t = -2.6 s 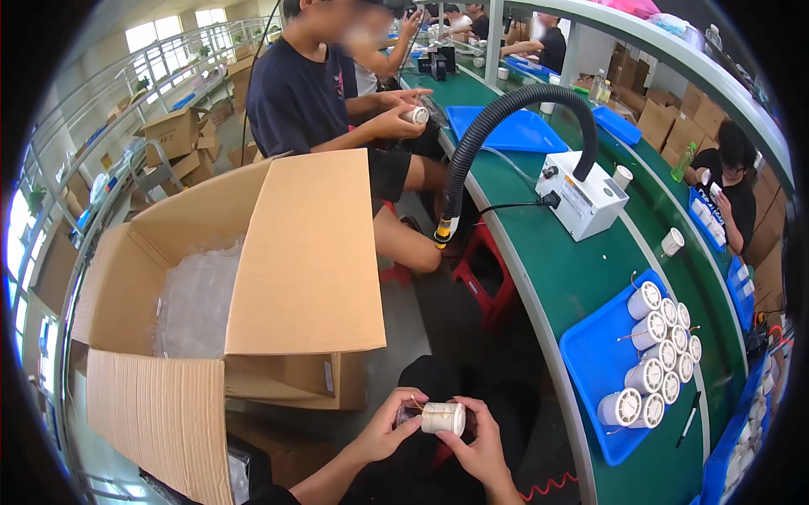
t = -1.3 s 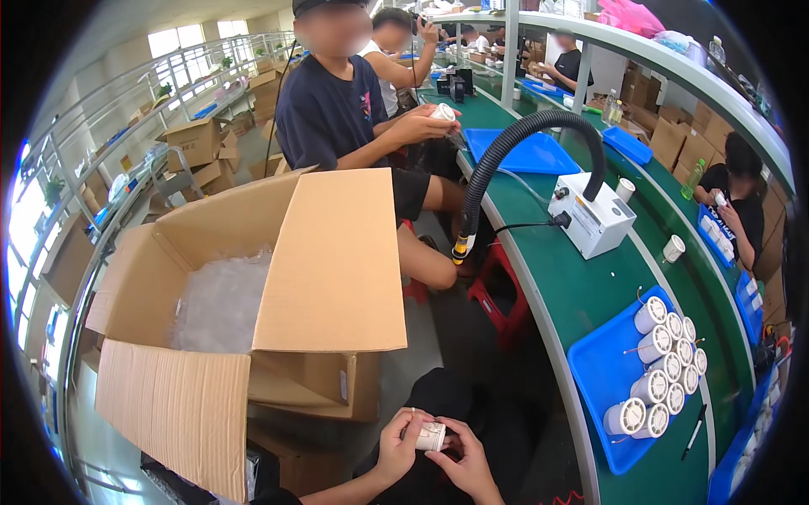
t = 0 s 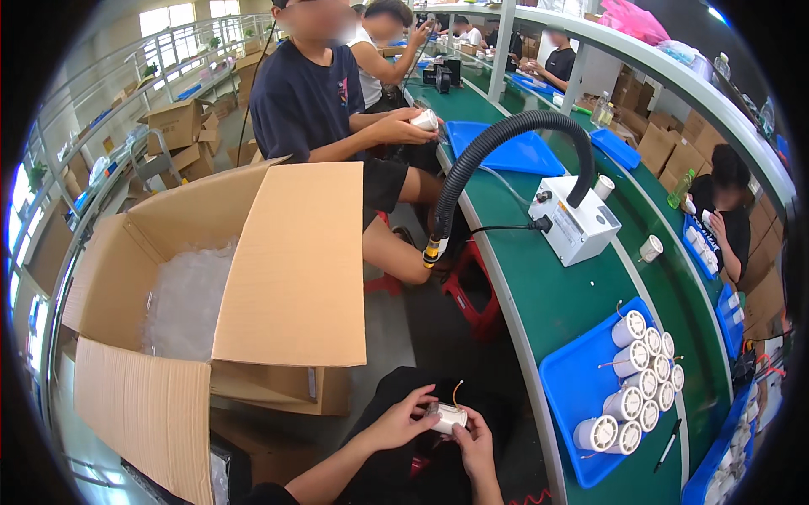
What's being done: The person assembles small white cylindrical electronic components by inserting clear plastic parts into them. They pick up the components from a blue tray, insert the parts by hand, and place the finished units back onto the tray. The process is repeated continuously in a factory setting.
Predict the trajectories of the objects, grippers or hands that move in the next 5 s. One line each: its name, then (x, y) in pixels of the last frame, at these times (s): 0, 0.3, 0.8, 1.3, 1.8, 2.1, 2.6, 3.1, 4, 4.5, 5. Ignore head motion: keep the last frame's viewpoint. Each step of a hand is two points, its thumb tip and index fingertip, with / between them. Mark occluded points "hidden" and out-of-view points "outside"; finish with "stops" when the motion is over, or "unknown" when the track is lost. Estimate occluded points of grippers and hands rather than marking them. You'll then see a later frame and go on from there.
white cylindrical component with wire: (450, 419) (463, 413) (461, 410) (452, 405) (418, 431) (420, 442) (423, 457) (429, 452) (440, 445) (428, 457) (424, 448)
clear plastic cover: (432, 415) (448, 410) (446, 407) (436, 401) hidden hidden hidden hidden (426, 440) (417, 441) (406, 442)
left hand: (435, 418)/(433, 388) (404, 275)/(404, 264) (424, 170)/(422, 146) (408, 300)/(413, 295) (415, 413)/(420, 413) (413, 417)/(428, 417) (415, 433)/(431, 435) (422, 429)/(437, 427) (443, 365)/(453, 335) (429, 438)/(435, 440) (418, 456)/(424, 418)
right hand: (456, 425)/(460, 407) (475, 417)/(470, 404) (473, 414)/(468, 400) (458, 410)/(461, 394) (412, 446)/(426, 416) (413, 459)/(430, 428) (415, 475)/(436, 446) (425, 466)/(443, 438) (438, 462)/(455, 438) (423, 470)/(438, 449) (422, 472)/(443, 435)

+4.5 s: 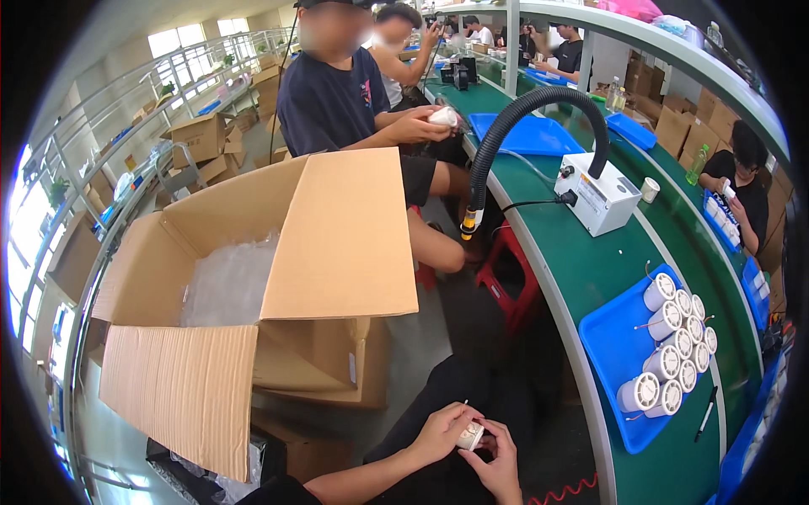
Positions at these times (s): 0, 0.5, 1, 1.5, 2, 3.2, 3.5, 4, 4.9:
white cylindrical component with wire: (470, 436) (468, 420) (470, 429) (484, 438) (488, 449) (465, 432) (464, 433) (494, 426) (519, 453)
clear plastic cover: (460, 417) (450, 414) (449, 424) (465, 433) (469, 443) hidden hidden (480, 421) (507, 449)
left hand: (471, 415)/(478, 418) (463, 426)/(468, 389) (464, 453)/(471, 408) (479, 462)/(490, 418) (483, 472)/(495, 428) (465, 439)/(473, 413) (461, 437)/(469, 412) (480, 458)/(490, 398) (510, 460)/(516, 433)
right hand: (466, 449)/(480, 426) (466, 447)/(486, 406) (470, 459)/(490, 414) (482, 467)/(506, 422) (485, 479)/(512, 434) (465, 454)/(486, 418) (464, 451)/(483, 420) (520, 426)/(496, 415) (546, 471)/(541, 442)

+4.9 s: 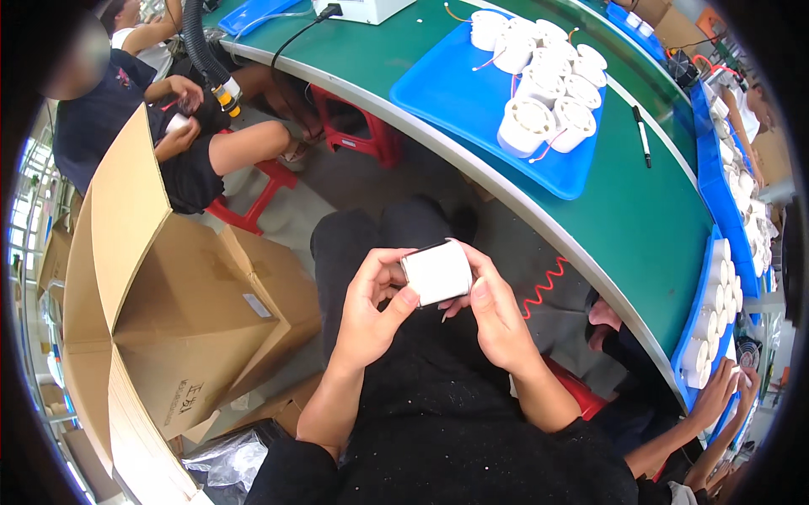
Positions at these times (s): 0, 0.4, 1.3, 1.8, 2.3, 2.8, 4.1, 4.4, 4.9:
white cylindrical component with wire: (437, 273) (488, 279) hidden hidden hidden (600, 38) stops
white cylindrical component with wire: (526, 126) (526, 126) (526, 126) (526, 126) (378, 157) (298, 186) (348, 172) (396, 221) (395, 210)
clear plastic cover: hidden hidden hidden hidden hidden (127, 405) (264, 181) (272, 154) (310, 202)
left hand: (421, 288)/(412, 254) (476, 327)/(461, 245) unknown
right hand: (477, 276)/(452, 247) (509, 304)/(516, 236) (613, 45)/(624, 33) (525, 128)/(548, 97) (527, 103)/(564, 69) (307, 166)/(291, 179) (344, 175)/(344, 159) (397, 219)/(388, 202) (400, 229)/(386, 184)

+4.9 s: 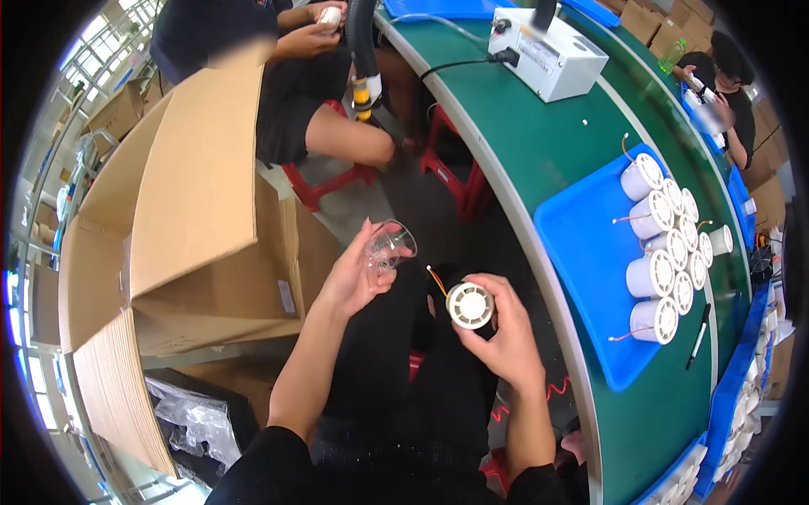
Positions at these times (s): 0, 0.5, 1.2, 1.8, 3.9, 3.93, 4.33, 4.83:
white cylindrical component with wire: (469, 306) (446, 341) (426, 367) (426, 374) (461, 396) (461, 397) (462, 388) (460, 399)
clear plastic cover: (391, 245) (400, 331) (400, 364) (402, 372) (440, 407) (440, 408) (445, 401) (439, 414)
left hand: (363, 218)/(397, 228) (385, 302)/(417, 305) (392, 331)/(422, 351) (390, 338)/(421, 352) (424, 363)/(457, 422) (425, 363)/(457, 423) (424, 366)/(461, 424) (389, 382)/(438, 342)
right hand: (463, 324)/(474, 279) (455, 367)/(451, 312) (430, 399)/(444, 339) (434, 401)/(446, 334) (485, 406)/(470, 369) (485, 407)/(470, 371) (461, 431)/(464, 353) (432, 425)/(471, 371)

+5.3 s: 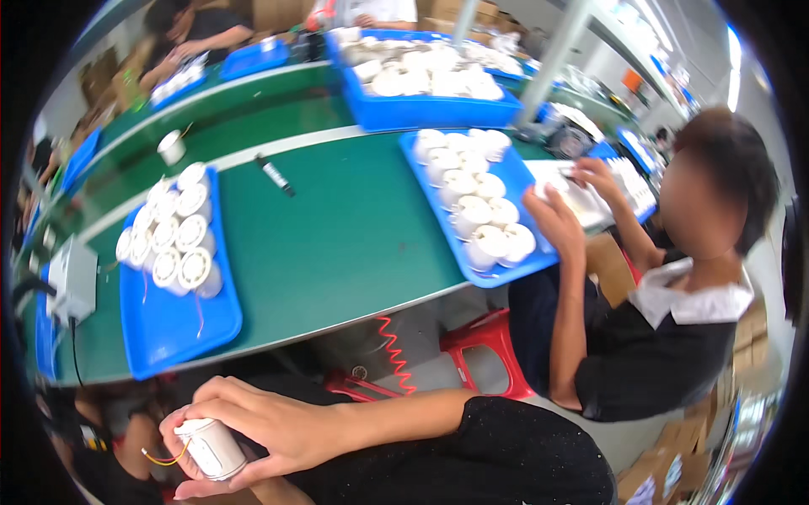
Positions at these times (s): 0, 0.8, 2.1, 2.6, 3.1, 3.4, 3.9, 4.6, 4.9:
white cylindrical component with wire: (211, 448) (254, 104) (185, 153) stops
white cylindrical component with wire: (200, 271) (200, 271) (232, 242) (183, 451) (148, 435) (146, 465) (140, 450) (218, 407) (194, 411)
clear plastic cover: hidden hidden hidden hidden hidden hidden outside (137, 421) (187, 444)
left hand: (169, 487)/(175, 411) (53, 173)/(59, 181) unknown
right hand: (243, 484)/(195, 417) (243, 112)/(269, 94) (228, 231)/(225, 196) (174, 425)/(166, 430) (140, 419)/(149, 439) (144, 465)/(140, 460) (136, 449)/(140, 447) (215, 405)/(212, 400) (206, 420)/(172, 400)

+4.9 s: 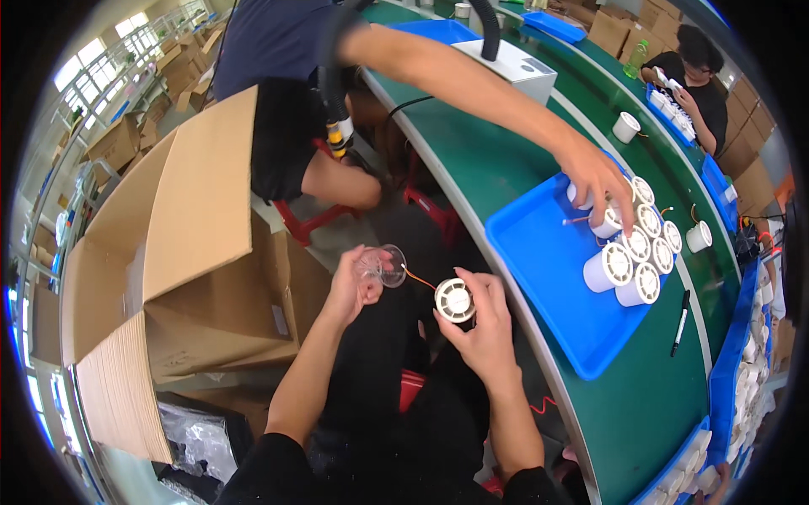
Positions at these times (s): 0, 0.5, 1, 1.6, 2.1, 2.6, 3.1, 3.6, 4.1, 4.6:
white cylindrical component with wire: (455, 300) (419, 352) (412, 356) (399, 364) (406, 353) (436, 354) (435, 360) (430, 371) (478, 473) (703, 223)
clear plastic cover: (383, 265) (382, 322) (394, 338) (388, 360) (395, 352) (407, 345) (413, 370) hidden hidden hidden
left hand: (360, 246)/(386, 256) (360, 298)/(389, 302) (376, 310)/(407, 320) (363, 372)/(405, 337) (371, 317)/(415, 342) (410, 385)/(414, 325) (407, 350)/(423, 344) (388, 344)/(407, 329) (359, 421)/(475, 407) outside
right hand: (444, 313)/(460, 271) (429, 364)/(430, 313) (421, 376)/(436, 321) (409, 406)/(425, 328) (430, 360)/(438, 315) (465, 334)/(427, 346) (451, 378)/(459, 356) (414, 394)/(444, 346) (457, 462)/(493, 382) (698, 220)/(719, 221)

